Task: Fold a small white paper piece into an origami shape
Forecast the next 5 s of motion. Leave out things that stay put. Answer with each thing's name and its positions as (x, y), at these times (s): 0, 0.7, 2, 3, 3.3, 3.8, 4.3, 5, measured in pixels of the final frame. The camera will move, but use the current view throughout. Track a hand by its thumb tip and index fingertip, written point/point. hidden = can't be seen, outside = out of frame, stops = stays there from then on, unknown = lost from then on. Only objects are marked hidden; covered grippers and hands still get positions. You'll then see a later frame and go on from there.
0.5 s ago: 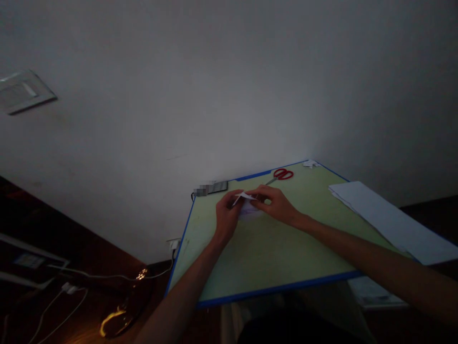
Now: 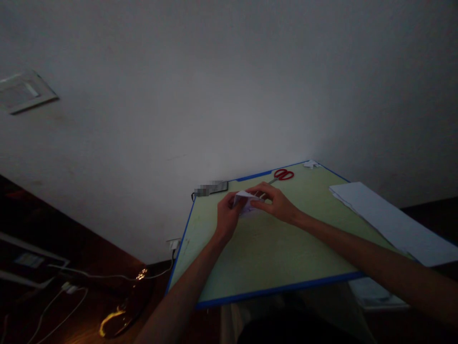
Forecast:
folded white paper: (247, 203) (246, 202) (255, 211) (247, 204) (248, 203) (248, 203) (248, 200) (256, 208)
left hand: (248, 198)/(246, 197) (245, 197)/(245, 199) (255, 205)/(253, 204) (249, 198)/(244, 198) (249, 198)/(245, 196) (248, 199)/(243, 190) (240, 192)/(242, 190) (247, 198)/(247, 201)
right hand: (252, 203)/(246, 193) (253, 196)/(245, 192) (258, 201)/(259, 202) (257, 197)/(250, 195) (254, 199)/(247, 194) (255, 199)/(246, 194) (257, 194)/(249, 190) (255, 197)/(247, 196)

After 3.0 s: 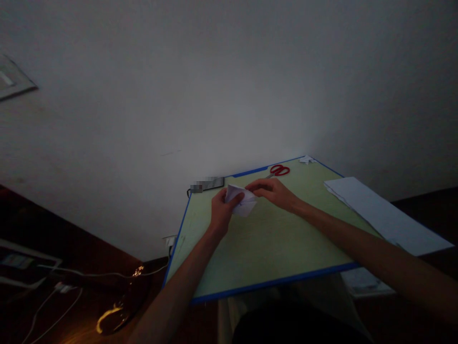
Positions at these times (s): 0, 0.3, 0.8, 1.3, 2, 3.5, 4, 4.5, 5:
folded white paper: (243, 200) (244, 199) (244, 199) (244, 196) (251, 204) (251, 206) (250, 207) (251, 203) (251, 203)
left hand: (245, 194)/(239, 194) (245, 194)/(240, 192) (244, 195)/(238, 186) (236, 188)/(237, 186) (243, 194)/(243, 197) (242, 197)/(241, 199) (242, 199)/(241, 203) (243, 195)/(243, 198) (245, 195)/(245, 197)

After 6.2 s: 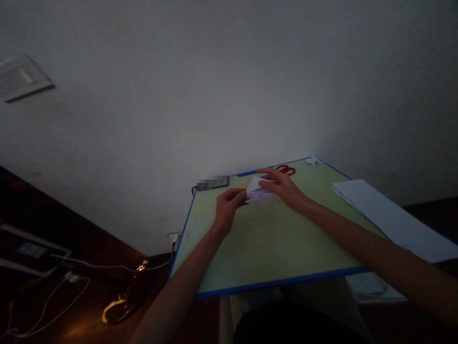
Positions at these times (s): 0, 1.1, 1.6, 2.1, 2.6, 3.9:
right hand: (260, 183)/(257, 172) (256, 193)/(254, 181) (253, 191)/(252, 187) stops

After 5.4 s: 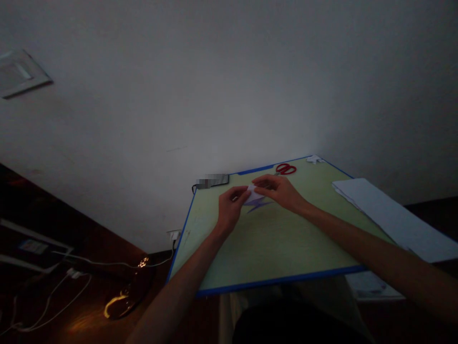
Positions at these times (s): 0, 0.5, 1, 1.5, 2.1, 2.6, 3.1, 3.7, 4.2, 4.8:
folded white paper: (255, 197) (255, 198) (254, 201) (253, 204) (251, 199) (255, 179) (249, 189) (255, 198) (252, 200) (260, 197)
left hand: (251, 192)/(249, 189) (251, 191)/(249, 191) (252, 191)/(250, 193) (252, 192)/(250, 194) (247, 189)/(243, 191) (251, 190)/(249, 187) (242, 185)/(242, 187) (250, 191)/(250, 192) (246, 189)/(245, 189) (252, 193)/(251, 186)
right hand: (254, 190)/(252, 184) (254, 192)/(252, 190) (253, 194)/(253, 194) (252, 194)/(253, 197) (256, 193)/(256, 194) (264, 174)/(263, 177) (255, 190)/(255, 185) (254, 190)/(254, 191) (259, 189)/(260, 190) (259, 179)/(257, 178)

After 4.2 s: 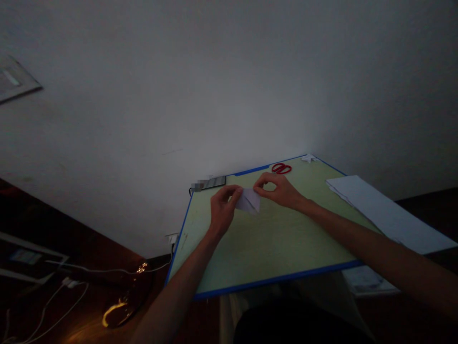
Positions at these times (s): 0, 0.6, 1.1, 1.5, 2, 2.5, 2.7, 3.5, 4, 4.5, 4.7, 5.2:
folded white paper: (248, 201) (257, 198) (248, 189) (249, 188) (249, 190) (250, 189) (250, 187) (251, 191) (251, 192) (252, 192) stops
left hand: (243, 190)/(242, 190) (248, 193)/(248, 187) (246, 192)/(239, 181) (245, 190)/(239, 189) (247, 194)/(243, 193) (246, 192)/(239, 186) (246, 192)/(239, 189) (252, 199)/(254, 190) (250, 197)/(254, 191) (249, 199)/(253, 192) (248, 198)/(251, 192) (248, 198)/(254, 197)
right hand: (255, 189)/(256, 191) (255, 180)/(253, 179) (251, 195)/(246, 188) (250, 192)/(249, 190) (251, 192)/(248, 189) (252, 190)/(249, 188) (253, 189)/(250, 185) (251, 193)/(245, 185) (252, 193)/(245, 189) (250, 194)/(244, 190) (250, 194)/(244, 191) (250, 196)/(245, 194)

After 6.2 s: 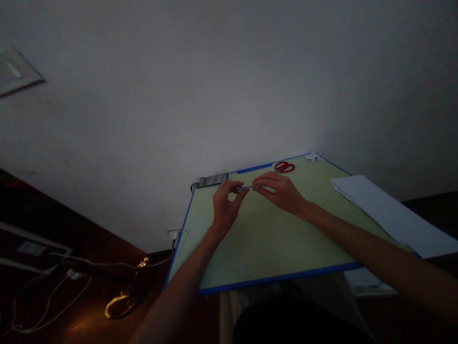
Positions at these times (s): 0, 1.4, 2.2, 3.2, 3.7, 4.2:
left hand: (249, 190)/(245, 186) (244, 189)/(243, 188) (242, 190)/(244, 191) (252, 192)/(245, 183) (248, 189)/(243, 188) (248, 194)/(249, 198)

